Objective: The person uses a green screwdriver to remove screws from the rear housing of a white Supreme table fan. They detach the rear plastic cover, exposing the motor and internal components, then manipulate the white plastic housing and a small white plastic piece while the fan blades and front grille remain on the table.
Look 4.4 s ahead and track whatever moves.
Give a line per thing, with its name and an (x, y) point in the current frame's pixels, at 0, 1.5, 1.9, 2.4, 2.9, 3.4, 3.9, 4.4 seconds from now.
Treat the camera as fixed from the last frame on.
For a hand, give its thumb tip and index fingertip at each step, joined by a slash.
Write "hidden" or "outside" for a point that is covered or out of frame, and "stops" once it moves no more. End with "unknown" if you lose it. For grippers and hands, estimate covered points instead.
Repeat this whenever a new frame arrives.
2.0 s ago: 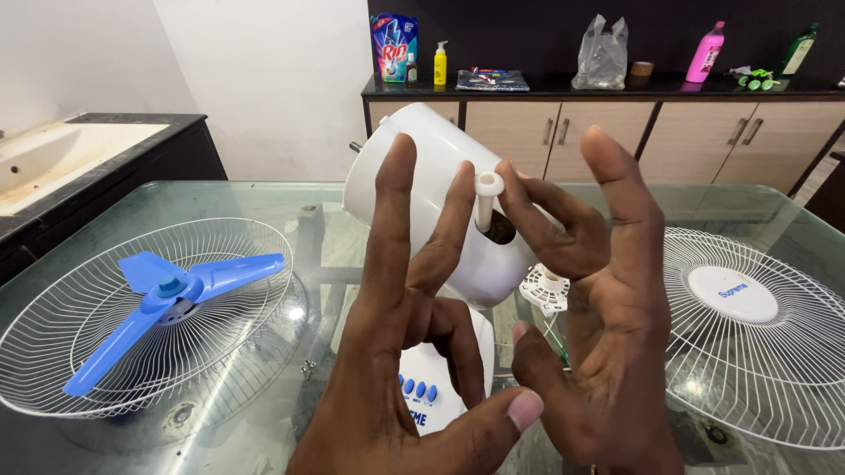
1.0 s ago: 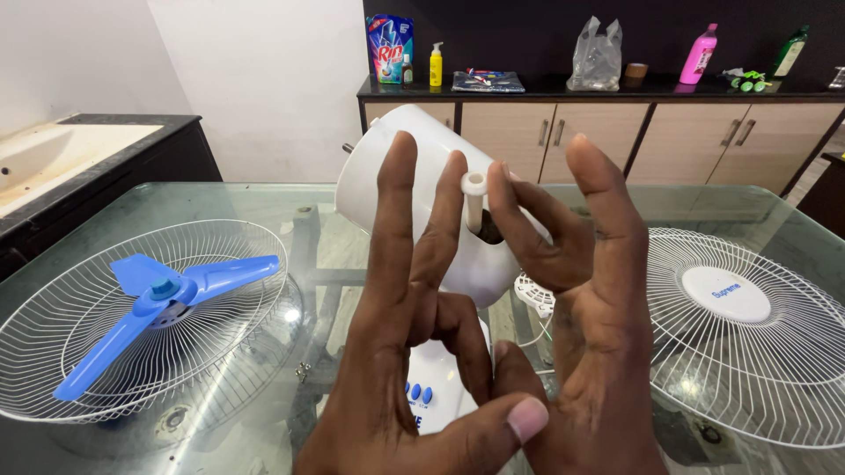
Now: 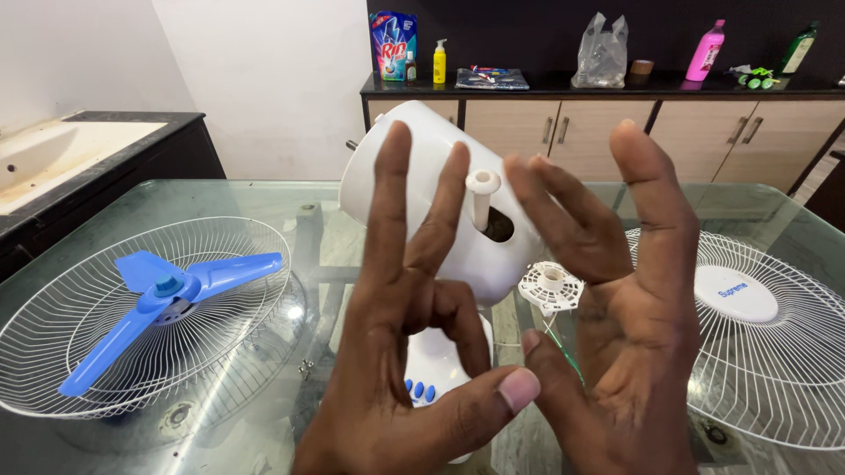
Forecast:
left hand: (518, 379)/(381, 132) (545, 385)/(390, 137) (513, 368)/(373, 132) (538, 386)/(391, 139) (525, 380)/(374, 136) (541, 402)/(399, 135) (522, 387)/(359, 142) (521, 384)/(393, 129)
right hand: (513, 334)/(629, 140) (502, 333)/(593, 142) (497, 310)/(631, 137) (484, 324)/(599, 147) (511, 310)/(638, 134) (490, 309)/(592, 146) (508, 332)/(609, 133) (508, 342)/(624, 159)

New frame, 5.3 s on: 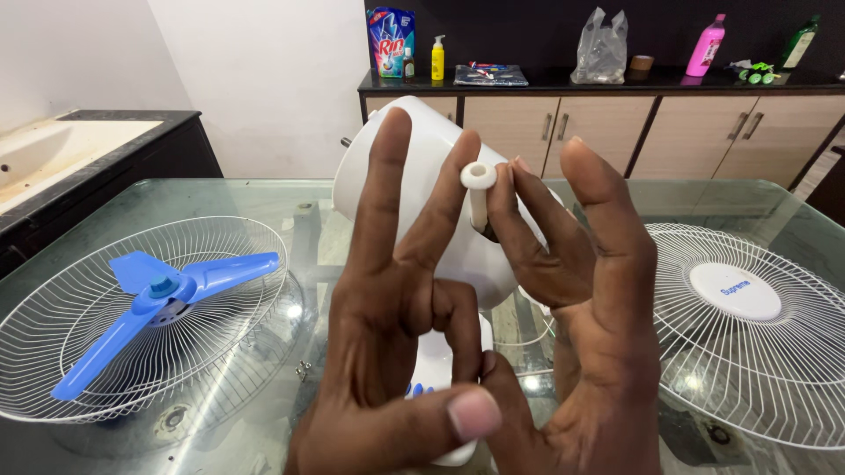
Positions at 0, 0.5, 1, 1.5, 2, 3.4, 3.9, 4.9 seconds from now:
small white plastic oscillation knob: (478, 194) (489, 199) (489, 200) (494, 205) (508, 105) (626, 282) (595, 293) (584, 328)
white table fan motor housing: (434, 195) (434, 195) (448, 200) (455, 202) (456, 199) (455, 200) (445, 206) (444, 206)
left hand: (505, 393)/(390, 123) (486, 366)/(399, 127) (474, 288)/(396, 145) (479, 285)/(409, 148) (488, 287)/(418, 145) (450, 259)/(438, 235) (458, 279)/(443, 210) (459, 281)/(440, 206)
right hand: (478, 338)/(595, 157) (524, 199)/(557, 145) (523, 207)/(468, 179) (501, 200)/(525, 163) (513, 37)/(593, 75) (632, 259)/(654, 282) (602, 281)/(621, 292) (574, 319)/(577, 305)

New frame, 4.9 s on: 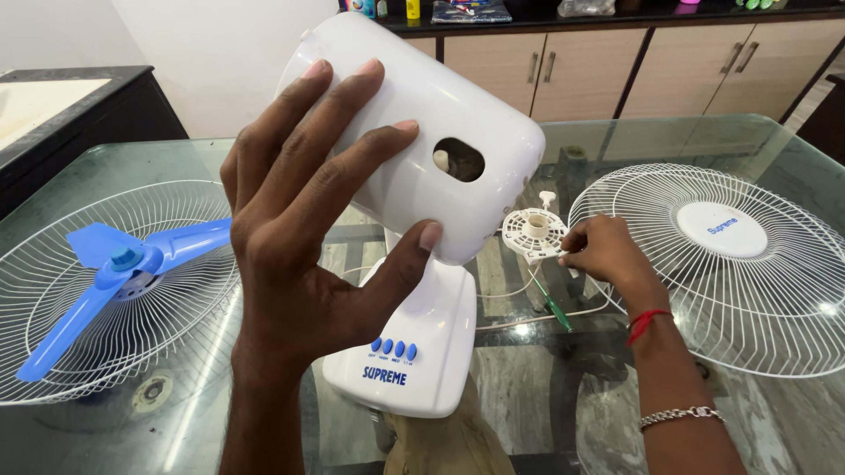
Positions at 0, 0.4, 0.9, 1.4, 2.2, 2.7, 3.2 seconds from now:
white table fan motor housing: (411, 137) (411, 134) (417, 137) (418, 135) (434, 127) (440, 121) (458, 118)
left hand: (433, 224)/(405, 136) (434, 219)/(407, 132) (433, 222)/(409, 132) (392, 195)/(260, 76) (383, 189)/(266, 64) (302, 124)/(274, 76) (305, 133)/(276, 86)
right hand: (562, 263)/(565, 249) (568, 275)/(568, 260) (563, 270)/(563, 247) (542, 253)/(615, 89) (504, 213)/(555, 62) (518, 194)/(556, 49) (544, 153)/(544, 30)

